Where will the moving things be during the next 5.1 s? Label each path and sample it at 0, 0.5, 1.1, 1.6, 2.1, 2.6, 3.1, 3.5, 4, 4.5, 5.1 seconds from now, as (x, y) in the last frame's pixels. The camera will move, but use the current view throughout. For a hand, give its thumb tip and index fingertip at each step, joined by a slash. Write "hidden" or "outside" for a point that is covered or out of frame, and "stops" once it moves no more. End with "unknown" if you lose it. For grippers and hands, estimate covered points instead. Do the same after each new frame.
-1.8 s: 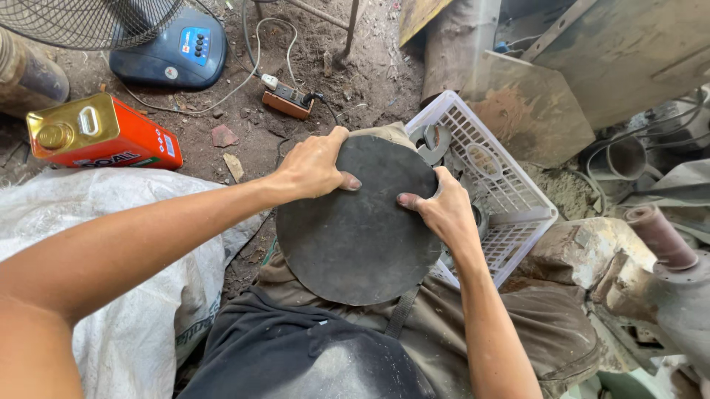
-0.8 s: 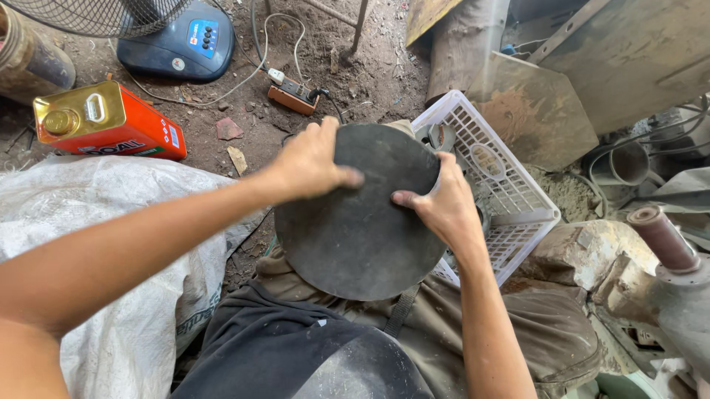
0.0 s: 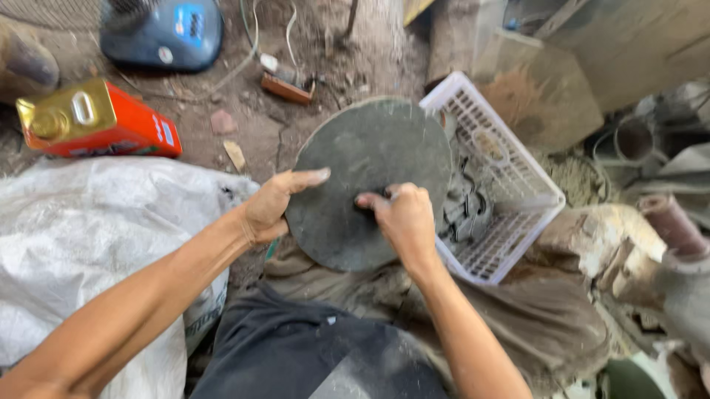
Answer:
dark gray round disc: (369, 184) (374, 195) (370, 204) (370, 206) (368, 208) (370, 217) (355, 202) (367, 201) (375, 191) (372, 197) (363, 203)
left hand: (323, 174)/(344, 183) (334, 170)/(355, 179) (338, 178)/(352, 169) (312, 216)/(324, 194) (326, 186)/(340, 177) (346, 189)/(359, 177) (317, 182)/(325, 181) (326, 197)/(339, 190) (303, 203)/(331, 195) (333, 182)/(343, 175) (307, 157)/(330, 158)
right hand: (359, 195)/(388, 207) (361, 192)/(381, 212) (355, 201)/(379, 221) (359, 199)/(386, 208) (360, 200)/(382, 208) (368, 203)/(390, 216) (359, 198)/(378, 210) (374, 192)/(388, 202) (371, 203)/(398, 207) (373, 193)/(396, 206) (343, 209)/(377, 216)

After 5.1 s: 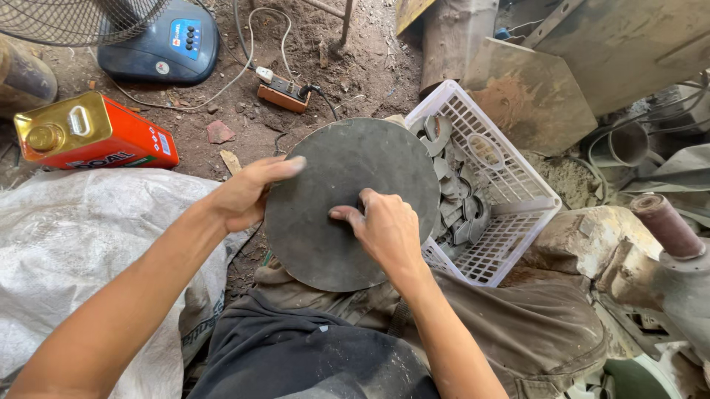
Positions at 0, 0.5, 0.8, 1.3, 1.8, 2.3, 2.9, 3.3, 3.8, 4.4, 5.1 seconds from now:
dark gray round disc: (353, 205) (360, 207) (361, 183) (359, 192) (375, 198) (368, 200) (373, 203) (373, 206) (353, 209) (366, 213) (364, 216)
left hand: (294, 160)/(319, 161) (313, 186)/(328, 177) (298, 210)/(308, 188) (298, 136)/(308, 134) (333, 192)/(342, 183) (305, 203)/(326, 199) (335, 185)/(346, 175) (313, 210)/(325, 198) (333, 164)/(346, 156) (328, 188)/(341, 178) (327, 195)/(334, 192)
right hand: (333, 212)/(367, 218) (343, 206)/(373, 211) (409, 179)/(453, 156) (399, 184)/(454, 149) (363, 192)/(389, 208) (355, 206)/(384, 213) (358, 194)/(383, 212) (370, 194)/(392, 204) (358, 190)/(386, 214) (381, 200)/(400, 220) (346, 199)/(370, 216)

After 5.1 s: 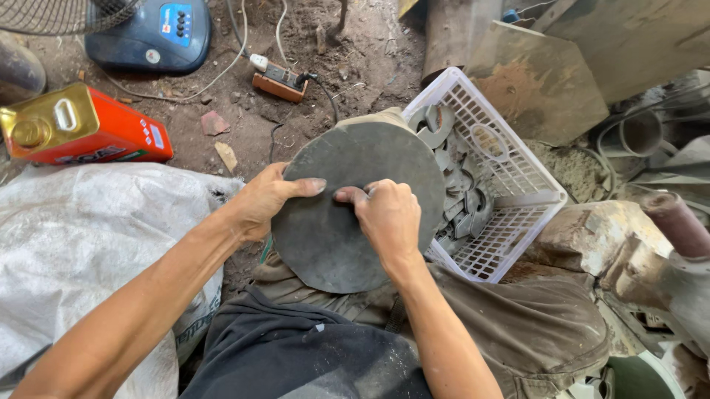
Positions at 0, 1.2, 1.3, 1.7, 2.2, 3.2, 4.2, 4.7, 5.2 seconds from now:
dark gray round disc: (357, 207) (366, 177) (368, 186) (369, 193) (364, 181) (361, 184) (345, 190) (349, 192) (341, 194)
left hand: (318, 186)/(326, 183) (320, 171)/(326, 160) (321, 178)/(329, 166) (318, 187)/(330, 175) (310, 177)/(321, 169) (303, 188)/(309, 166) (358, 178)/(374, 91) (390, 131)/(374, 101) (338, 195)/(310, 99)
right hand: (338, 190)/(363, 208) (358, 171)/(382, 187) (363, 169)/(384, 190) (361, 187)/(384, 204) (355, 173)/(381, 189) (385, 182)/(461, 125) (375, 184)/(426, 125) (404, 133)/(425, 136) (357, 202)/(384, 97)

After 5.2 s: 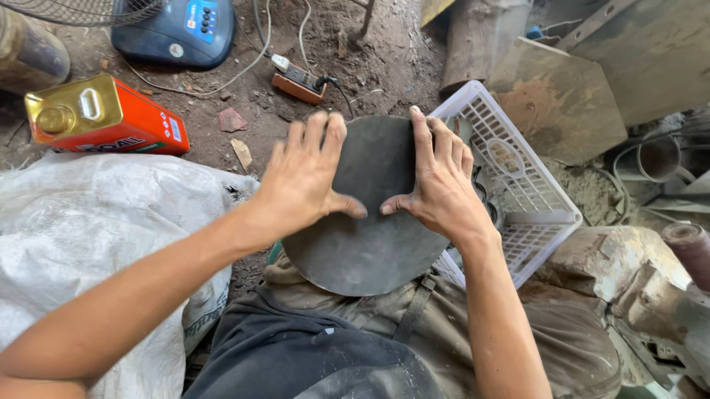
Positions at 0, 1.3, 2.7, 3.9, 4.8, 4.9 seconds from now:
dark gray round disc: (366, 206) (355, 214) (350, 206) (351, 212) (344, 224) (343, 220)
left hand: (362, 207)/(344, 108) (358, 214)/(339, 129) (363, 183)/(343, 126) (367, 183)/(347, 126) (353, 219)/(360, 131) (355, 209)/(361, 131)
right hand: (380, 215)/(418, 111) (371, 217)/(411, 126) (362, 200)/(394, 123) (367, 190)/(406, 131) (362, 233)/(401, 141) (359, 223)/(398, 138)

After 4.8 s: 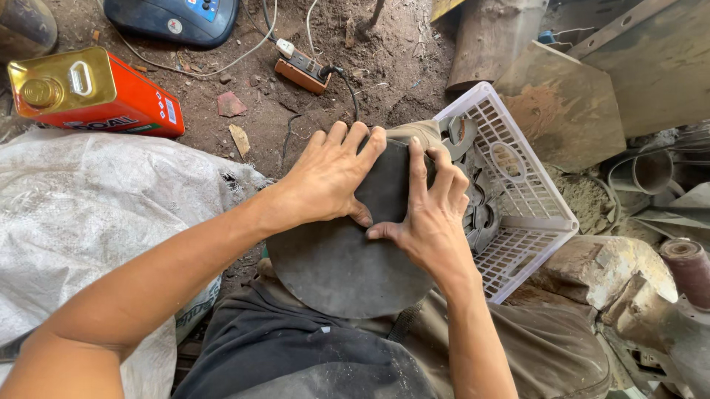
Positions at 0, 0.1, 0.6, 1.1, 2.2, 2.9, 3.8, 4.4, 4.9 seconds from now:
dark gray round disc: (355, 227) (355, 223) (359, 223) (361, 228) (363, 229) (361, 222) (369, 220) (361, 221) (353, 210)
left hand: (363, 222)/(379, 130) (366, 212)/(379, 131) (399, 161)/(386, 133) (359, 218)/(349, 130) (365, 145)/(353, 122) (375, 172)/(360, 135) (364, 196)/(353, 140) (377, 127)/(365, 122) (335, 199)/(303, 148)
right hand: (372, 237)/(421, 146) (370, 226)/(419, 141) (409, 167)/(434, 153) (390, 209)/(451, 144) (455, 173)/(453, 177) (385, 172)/(421, 142) (372, 213)/(437, 133) (402, 157)/(430, 137) (350, 208)/(392, 120)

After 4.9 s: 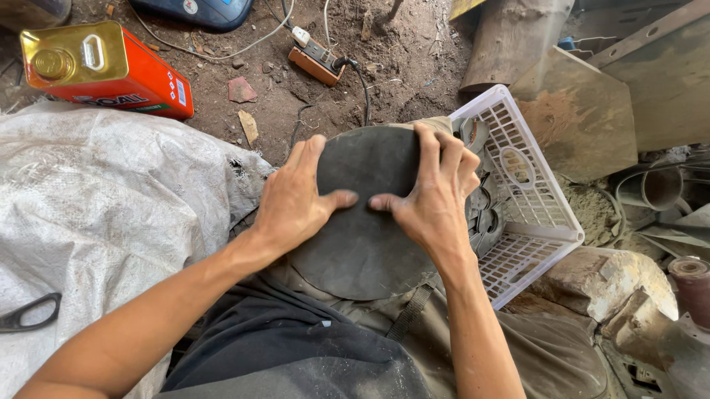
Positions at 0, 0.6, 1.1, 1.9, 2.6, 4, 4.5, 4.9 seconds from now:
dark gray round disc: (372, 213) (388, 224) (388, 215) (385, 215) (392, 235) outside outside outside
left hand: (354, 199)/(325, 145) (392, 160)/(373, 116) (394, 170)/(385, 136) (359, 191)/(351, 147) (362, 191)/(346, 149) (611, 307)/(594, 293) outside (629, 299)/(614, 288)
right hand: (368, 210)/(419, 124) (468, 179)/(483, 191) (398, 179)/(442, 131) (385, 223)/(432, 129) (471, 180)/(485, 188) outside outside outside

